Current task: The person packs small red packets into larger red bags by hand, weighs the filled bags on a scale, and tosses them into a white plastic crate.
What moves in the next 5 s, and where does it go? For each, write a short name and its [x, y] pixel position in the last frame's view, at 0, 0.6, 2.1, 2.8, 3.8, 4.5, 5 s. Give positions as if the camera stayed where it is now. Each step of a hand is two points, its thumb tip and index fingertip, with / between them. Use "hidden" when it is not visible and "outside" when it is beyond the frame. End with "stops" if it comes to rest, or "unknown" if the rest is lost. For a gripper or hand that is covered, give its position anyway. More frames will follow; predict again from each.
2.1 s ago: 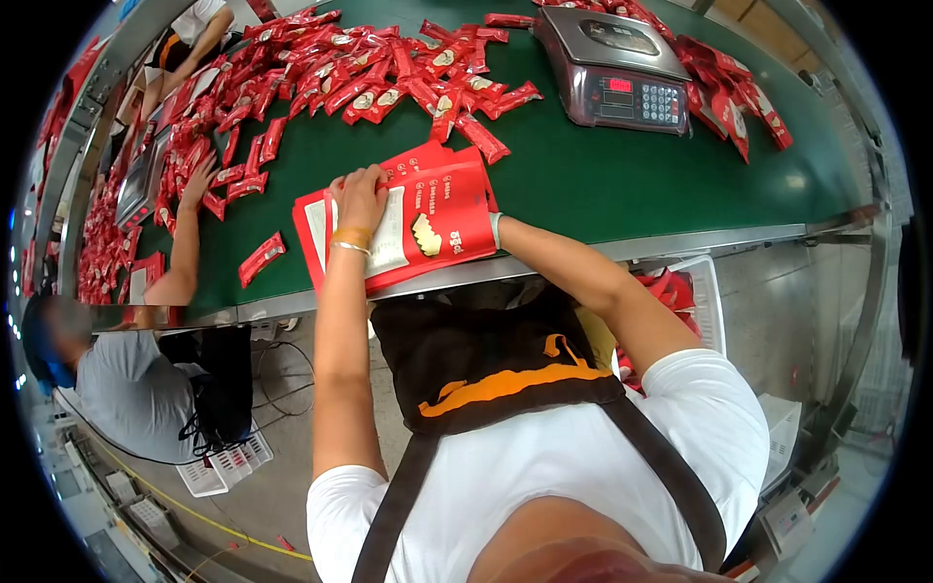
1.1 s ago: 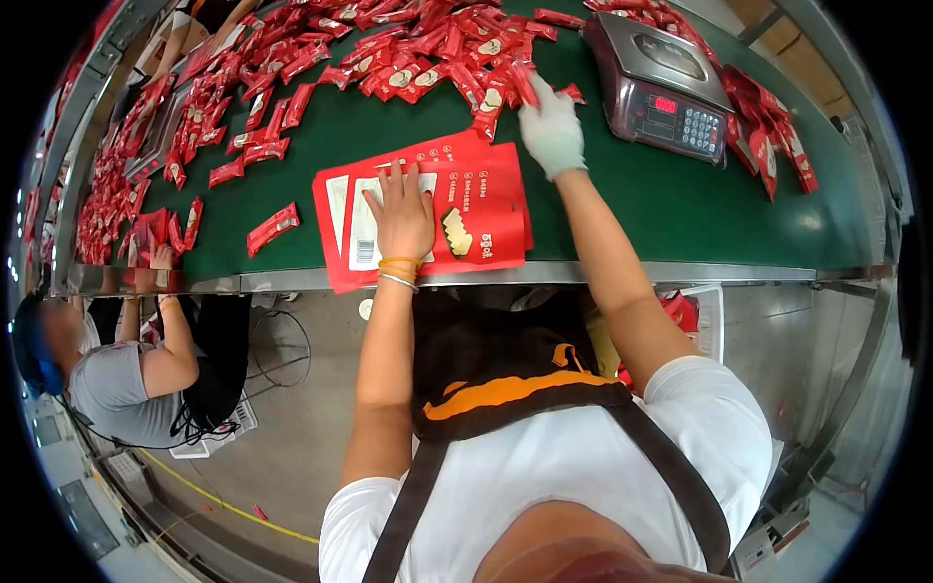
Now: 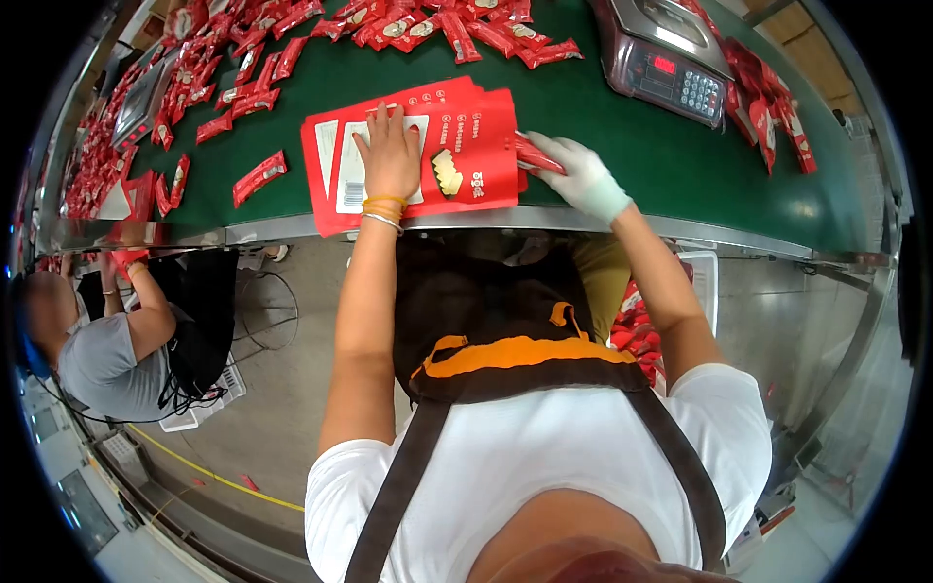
large red bag with white label: [426, 157] [420, 159] [422, 158] [419, 156] [416, 154] [602, 31] [701, 52]
stack of flat red bags: [399, 153] [399, 153] [399, 153] [399, 153] [399, 153] [440, 141] [414, 153]
small red packet: [551, 54] [555, 43] [564, 61] [562, 127] hidden hidden hidden
left hand: [413, 128]/[398, 104] [434, 133]/[420, 101] [427, 133]/[416, 97] [425, 130]/[415, 102] [445, 115]/[434, 108] [538, 151]/[536, 121] [540, 193]/[529, 160]
right hand: [543, 168]/[532, 133] [521, 68]/[517, 61] [463, 151]/[449, 147] [569, 133]/[567, 113] [452, 171]/[443, 149] [643, 57]/[634, 60] [734, 138]/[710, 133]

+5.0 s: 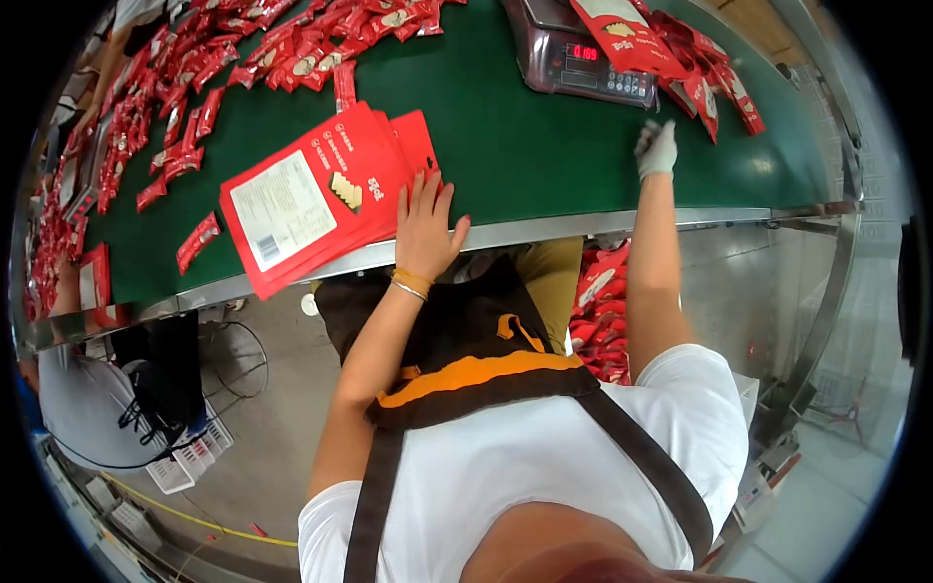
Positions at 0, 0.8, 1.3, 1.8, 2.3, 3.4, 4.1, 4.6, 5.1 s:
large red bag with white label: [624, 32] [637, 55] [720, 264] [599, 266] [594, 309] hidden hidden hidden hidden
stack of flat red bags: [328, 201] [329, 201] [353, 197] [354, 200] [354, 200] [311, 213] [312, 207] [312, 199] [316, 208]
handful of small red packets: hidden hidden hidden hidden hidden hidden [281, 60] [396, 83] [453, 97]
left hand: [464, 215]/[448, 183] [462, 214]/[447, 185] [468, 215]/[458, 189] [642, 309]/[637, 281] outside/[784, 485] [360, 214]/[336, 175] [377, 211]/[372, 185] stops
right hand: [669, 116]/[643, 115] [668, 66]/[648, 67] [757, 273]/[758, 264] [592, 288]/[587, 293] [612, 271]/[606, 269] [390, 171]/[414, 124] [249, 79]/[250, 45] [362, 84]/[352, 63] [469, 135]/[465, 96]

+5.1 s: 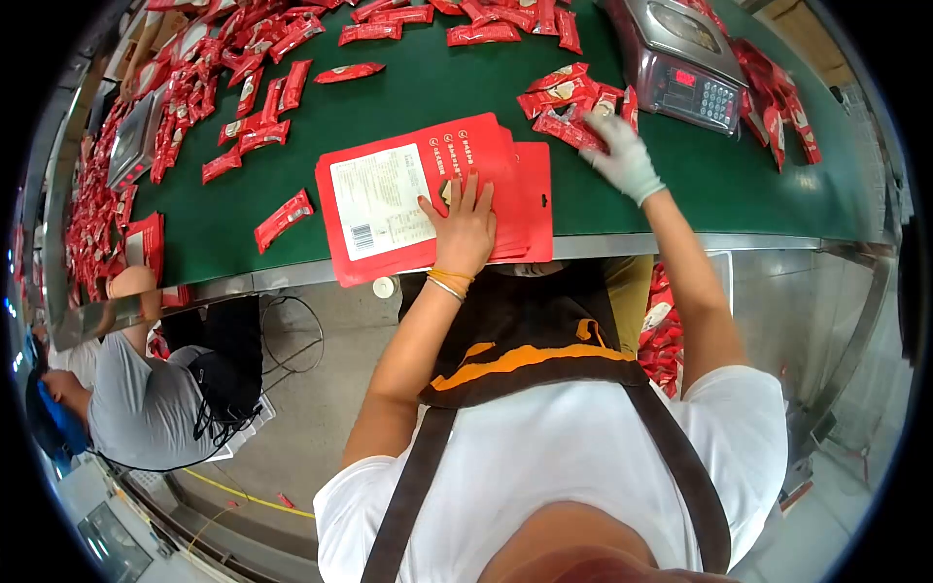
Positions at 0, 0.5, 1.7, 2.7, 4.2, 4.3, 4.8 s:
stack of flat red bags: [434, 201] [441, 206] [465, 198] [498, 196] stops
large red bag with white label: [413, 189] [421, 196] [436, 189] [472, 190] stops
large red snack bag: hidden hidden [790, 136] [690, 197] outside outside outside
large red snack bag: hidden hidden [829, 146] hidden hidden hidden [788, 118]
handful of small red packets: [574, 108] [585, 105] [549, 108] stops
left hand: [490, 210]/[488, 184] [493, 223]/[500, 197] [499, 180]/[483, 173] [682, 188]/[668, 186] outside outside outside
right hand: [587, 148]/[587, 110] [638, 124]/[648, 98] [738, 120]/[755, 115] [714, 214]/[714, 204] [681, 176]/[686, 143] [703, 161]/[711, 137] [811, 121]/[809, 120]

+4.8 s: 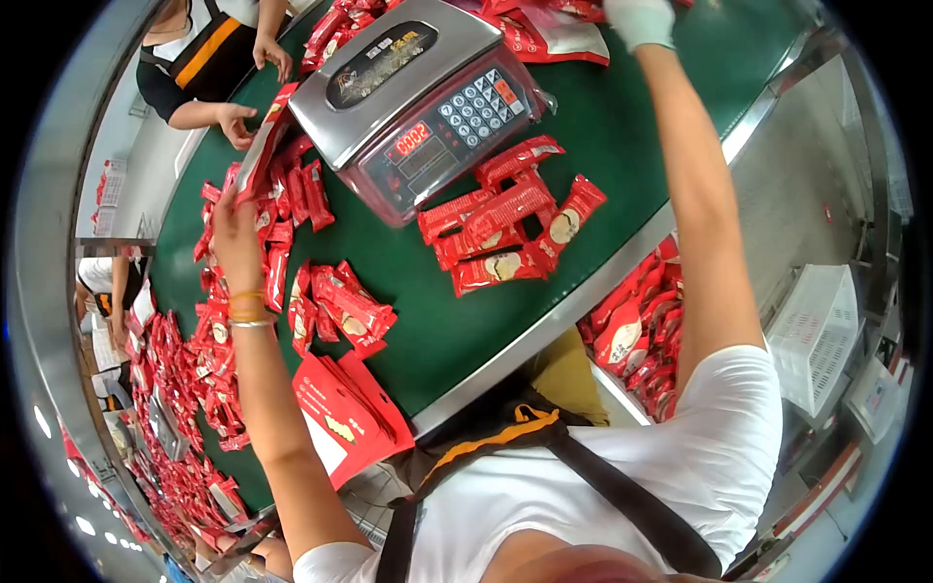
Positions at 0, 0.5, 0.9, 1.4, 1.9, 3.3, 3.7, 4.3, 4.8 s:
large red snack bag: [264, 143] [261, 198] [261, 198] hidden hidden hidden hidden hidden hidden
large red snack bag: [586, 7] [526, 170] [544, 159] [291, 125] [230, 165] hidden hidden hidden hidden
large red snack bag: [554, 35] [554, 35] [554, 35] [554, 35] [554, 35] [382, 150] [410, 156] [576, 525] [179, 282]
heap of small red packets: [507, 219] [507, 219] [507, 219] [533, 205] [532, 196] [522, 208] [530, 214] [529, 195] [505, 224]
left hand: [248, 197]/[236, 184] [367, 196]/[398, 164] [487, 54]/[475, 53] [166, 85]/[177, 96] [219, 189]/[204, 195] [287, 10]/[283, 9] outside [512, 512]/[520, 495] [152, 250]/[154, 246]
right hand: outside [643, 111]/[618, 105] [659, 160]/[638, 140] [630, 168]/[623, 144] [598, 75]/[603, 48] [570, 209]/[591, 170] [508, 241]/[576, 139] [502, 258]/[516, 188] [500, 277]/[485, 209]

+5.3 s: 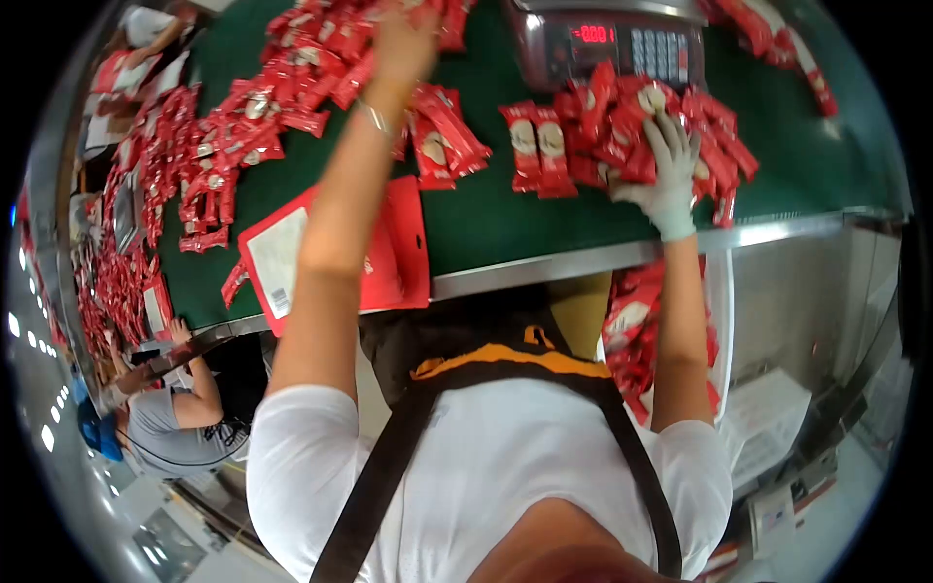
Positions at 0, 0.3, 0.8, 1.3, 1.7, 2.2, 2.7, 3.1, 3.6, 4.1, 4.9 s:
large red bag with white label: [309, 255] [309, 255] [309, 255] [309, 255] [320, 248] [323, 244] [329, 243] [320, 247] [331, 248] [354, 232] [343, 242]
handful of small red packets: [440, 134] [440, 134] [440, 134] [440, 134] [395, 123] hidden hidden hidden hidden hidden hidden
heap of small red packets: [627, 138] [637, 146] [666, 148] [655, 153] stops
small red packet: hidden hidden hidden hidden hidden [469, 180] [459, 173] [387, 215] hidden hidden hidden
small red packet: hidden hidden hidden hidden [423, 119] [471, 150] [477, 149] [478, 153] [478, 153] [478, 153] [441, 127]
left hand: [462, 38]/[459, 18] [587, 177]/[556, 116] [659, 200]/[637, 139] [542, 268]/[548, 234] [387, 268]/[369, 242] [391, 269]/[385, 243] [373, 209]/[360, 202] [356, 236]/[342, 231] [368, 247]/[367, 245] [316, 205]/[315, 200] [320, 231]/[296, 207]
right hand: [612, 196]/[649, 128] [653, 199]/[699, 156] [654, 166]/[696, 144] [666, 183]/[689, 167] [422, 157]/[419, 106] [488, 163]/[474, 129] [484, 186]/[462, 151] [419, 233]/[389, 196] [385, 234]/[358, 218] [380, 243]/[364, 226] [459, 130]/[440, 105]

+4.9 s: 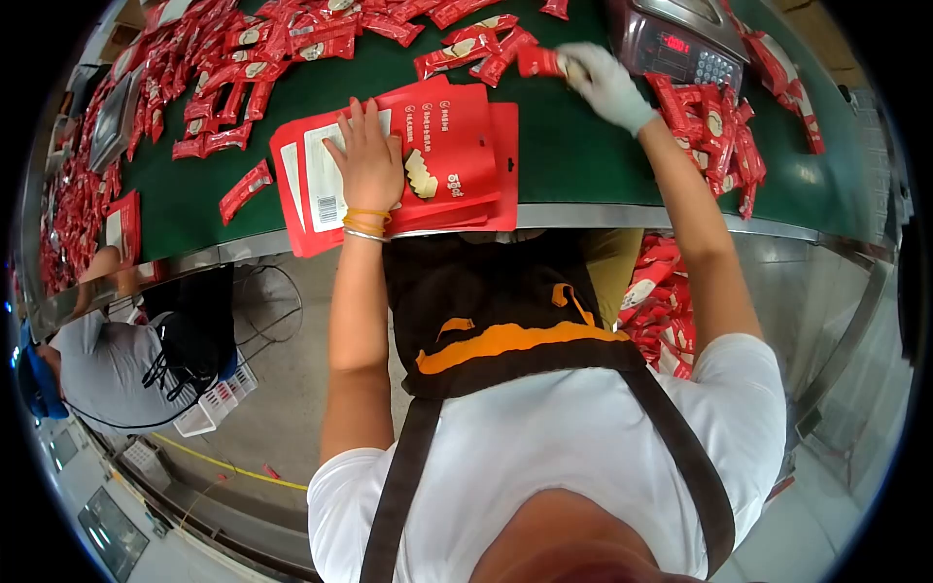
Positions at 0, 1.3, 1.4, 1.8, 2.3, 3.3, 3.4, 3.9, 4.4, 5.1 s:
small red packet: [455, 55] [455, 55] [455, 55] [455, 55] [455, 55] [455, 55] [455, 55] [455, 55] [455, 55] [518, 133]
small red packet: hidden [472, 31] [472, 31] [469, 15] [517, 42] stops
pair of small red packets: hidden hidden hidden [670, 102] [677, 110] [557, 147] [515, 135] hidden hidden hidden
left hand: [394, 131]/[368, 99] [403, 132]/[378, 94] [406, 134]/[381, 96] [396, 131]/[377, 102] [399, 132]/[391, 105] stops
right hand: [568, 70]/[559, 44] [473, 156]/[471, 152] [488, 142]/[481, 139] [486, 17]/outside [632, 93]/[654, 72] [581, 168]/[577, 137] [536, 159]/[524, 127] [495, 144]/[487, 137] [469, 148]/[451, 134] [523, 139]/[515, 115]

